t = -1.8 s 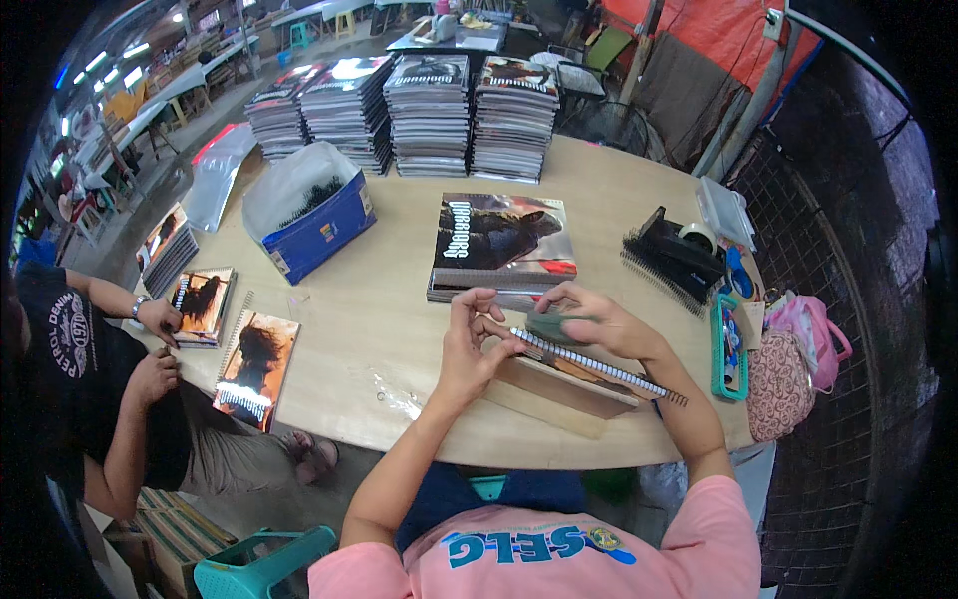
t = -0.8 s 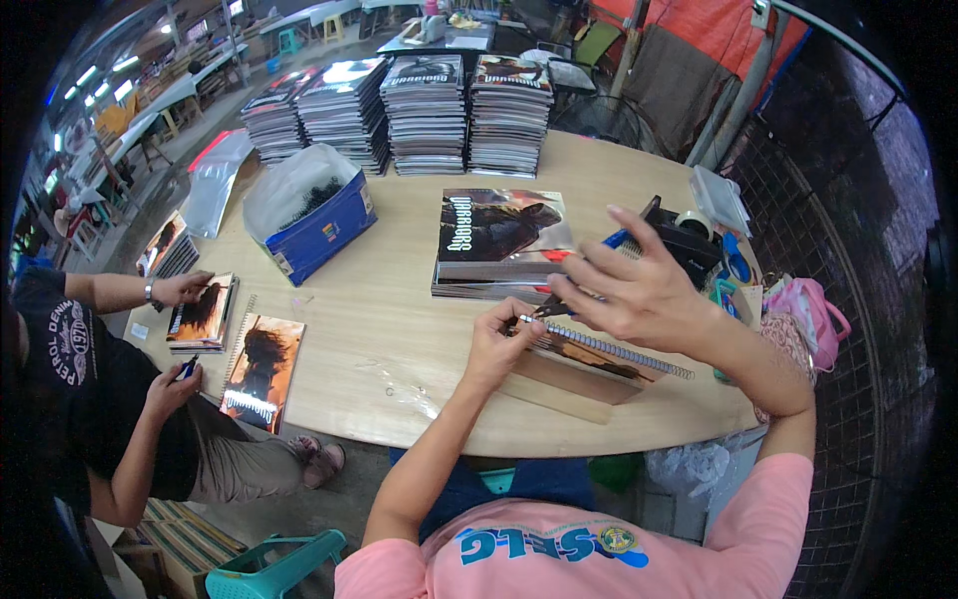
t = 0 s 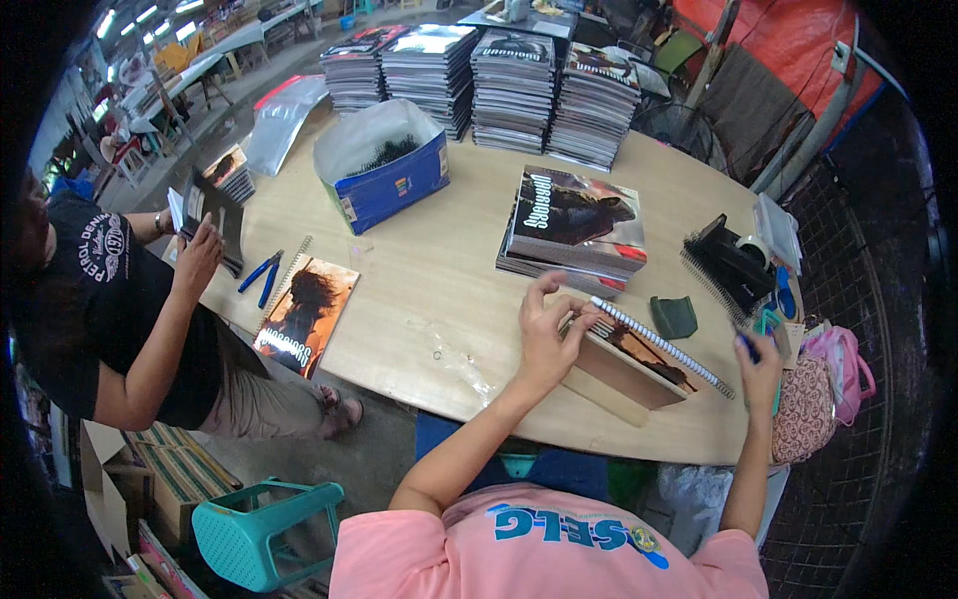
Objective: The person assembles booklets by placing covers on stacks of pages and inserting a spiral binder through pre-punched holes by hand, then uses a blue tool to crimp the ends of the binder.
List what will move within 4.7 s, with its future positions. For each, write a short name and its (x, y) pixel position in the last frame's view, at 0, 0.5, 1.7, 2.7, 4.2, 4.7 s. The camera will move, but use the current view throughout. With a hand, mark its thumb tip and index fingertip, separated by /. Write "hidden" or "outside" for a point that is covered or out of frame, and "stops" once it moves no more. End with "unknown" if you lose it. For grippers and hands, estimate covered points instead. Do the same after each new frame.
orange-covered booklet: (644, 349) (307, 316) (280, 226) stops
dark Warriors booklet: (579, 211) (579, 211) (592, 256) (581, 341) (579, 328) (584, 339)
dark green rubber pad: (674, 316) (674, 316) (674, 316) (674, 316) (674, 316) (691, 339)
blue-handled pliers: (745, 343) (709, 373) (755, 370) stops
black spiral coil: (660, 344) (324, 334) (322, 316) hidden hidden hidden
black spiral coil: hidden hidden hidden (718, 289) (679, 360) (665, 366)
left hand: (596, 307)/(580, 289) (340, 249)/(335, 248) (526, 261)/(523, 237) (549, 295)/(539, 283) (667, 370)/(674, 354) (639, 360)/(634, 350)
right hand: (739, 343)/(746, 333) (703, 379)/(717, 365) (652, 278)/(664, 257) (691, 291)/(699, 280) (676, 333)/(677, 311) (698, 355)/(663, 340)

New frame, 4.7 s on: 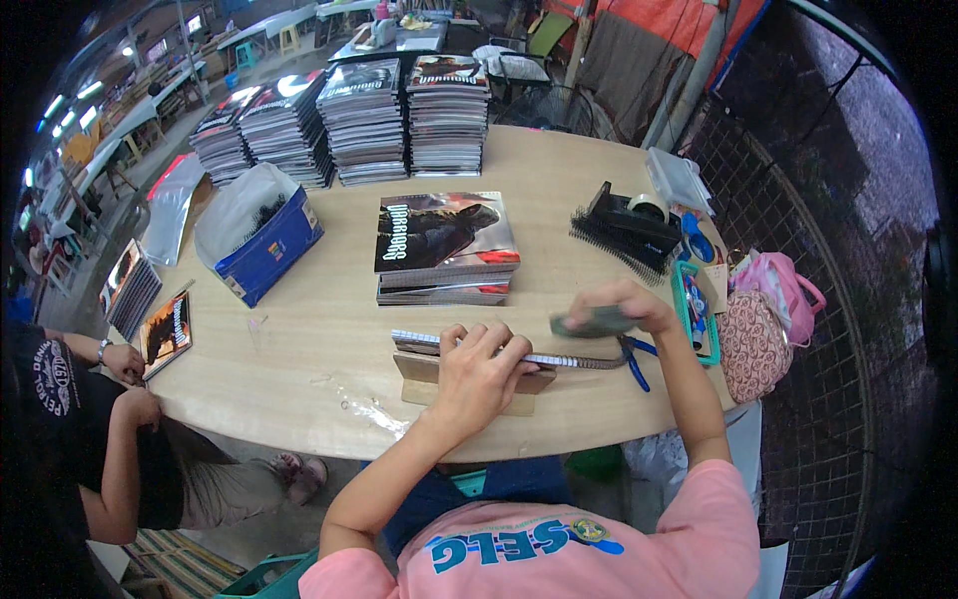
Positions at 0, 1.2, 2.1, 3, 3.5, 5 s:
dark Warriors booklet: (476, 353) (549, 358) (540, 353) (542, 351) (550, 356) (269, 396)
dark Warriors booklet: (445, 231) (445, 231) (445, 231) (445, 231) (445, 231) (440, 294)
dark green rubber pad: (591, 320) (581, 309) (561, 305) stops
blue-handled pliers: (635, 355) (635, 355) hidden (511, 259) (617, 270) (627, 349)
black spiral coil: (560, 361) (585, 354) (559, 345) (556, 344) (566, 347) (237, 381)
left hand: (531, 363)/(521, 355) (527, 346)/(493, 328) (485, 337)/(456, 289) (497, 332)/(471, 290) (514, 336)/(511, 291) (375, 303)/(363, 268)
right hand: (596, 338)/(560, 331) (574, 328)/(552, 321) (556, 314)/(561, 299) (520, 303)/(493, 284) (600, 286)/(603, 254) (495, 309)/(497, 288)

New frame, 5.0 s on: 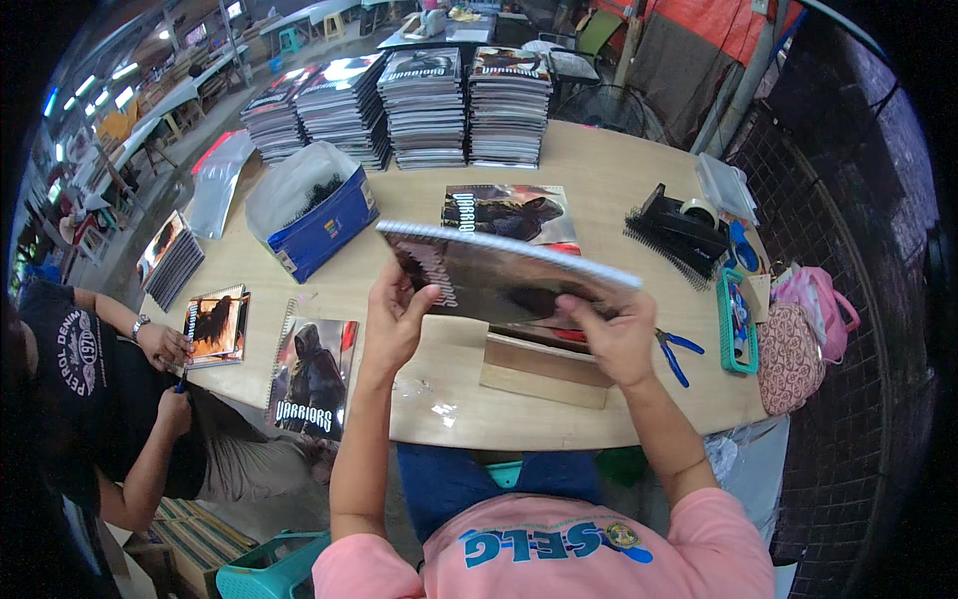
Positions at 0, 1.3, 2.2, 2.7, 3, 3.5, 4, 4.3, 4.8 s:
dark Warriors booklet: (509, 280) (563, 346) (557, 339) (559, 340) (548, 334) (559, 321) (553, 339) (552, 333) (583, 338)
dark green rubber pad: (621, 303) (621, 303) (621, 303) (621, 303) (621, 303) (618, 306) (615, 308) (673, 317) (650, 317)
black spiral coil: hidden hidden (665, 275) (673, 348) (649, 343) (648, 349) (647, 355) (647, 358) (654, 362)
left hand: (440, 285)/(429, 250) (512, 344)/(498, 313) (623, 360)/(634, 342) (636, 354)/(635, 343) (629, 351)/(631, 339) (648, 351)/(651, 317) (653, 363)/(645, 348) (633, 362)/(636, 337) (593, 344)/(570, 322)
right hand: (563, 298)/(565, 278) (643, 272)/(642, 263) (679, 296)/(674, 277) (663, 348)/(657, 336) (655, 352)/(651, 338) (659, 317)/(647, 306) (627, 318)/(623, 292) (715, 311)/(662, 321) (652, 337)/(638, 326)

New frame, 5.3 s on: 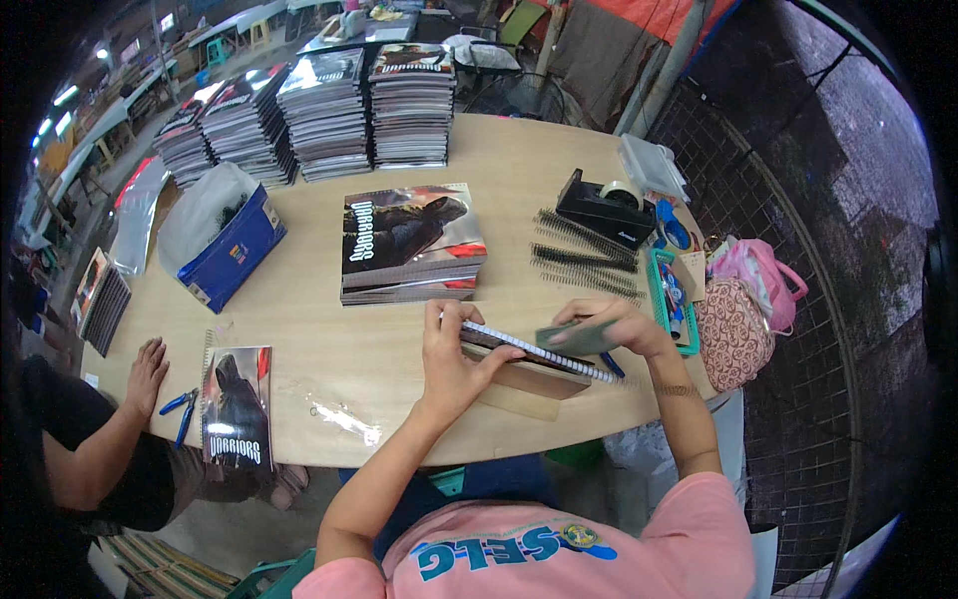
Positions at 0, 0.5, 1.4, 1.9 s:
dark green rubber pad: (576, 337) (541, 312) (493, 293) (495, 294)
blue-handled pliers: (611, 362) (611, 362) (611, 362) (607, 322)
black spiral coil: (587, 370) (586, 346) (560, 343) (560, 338)
left hand: (516, 345)/(472, 321) (531, 344)/(491, 314) (485, 330)/(448, 276) (493, 322)/(460, 271)
right hand: (586, 330)/(559, 321) (572, 319)/(551, 310) (518, 308)/(516, 280) (608, 336)/(625, 313)

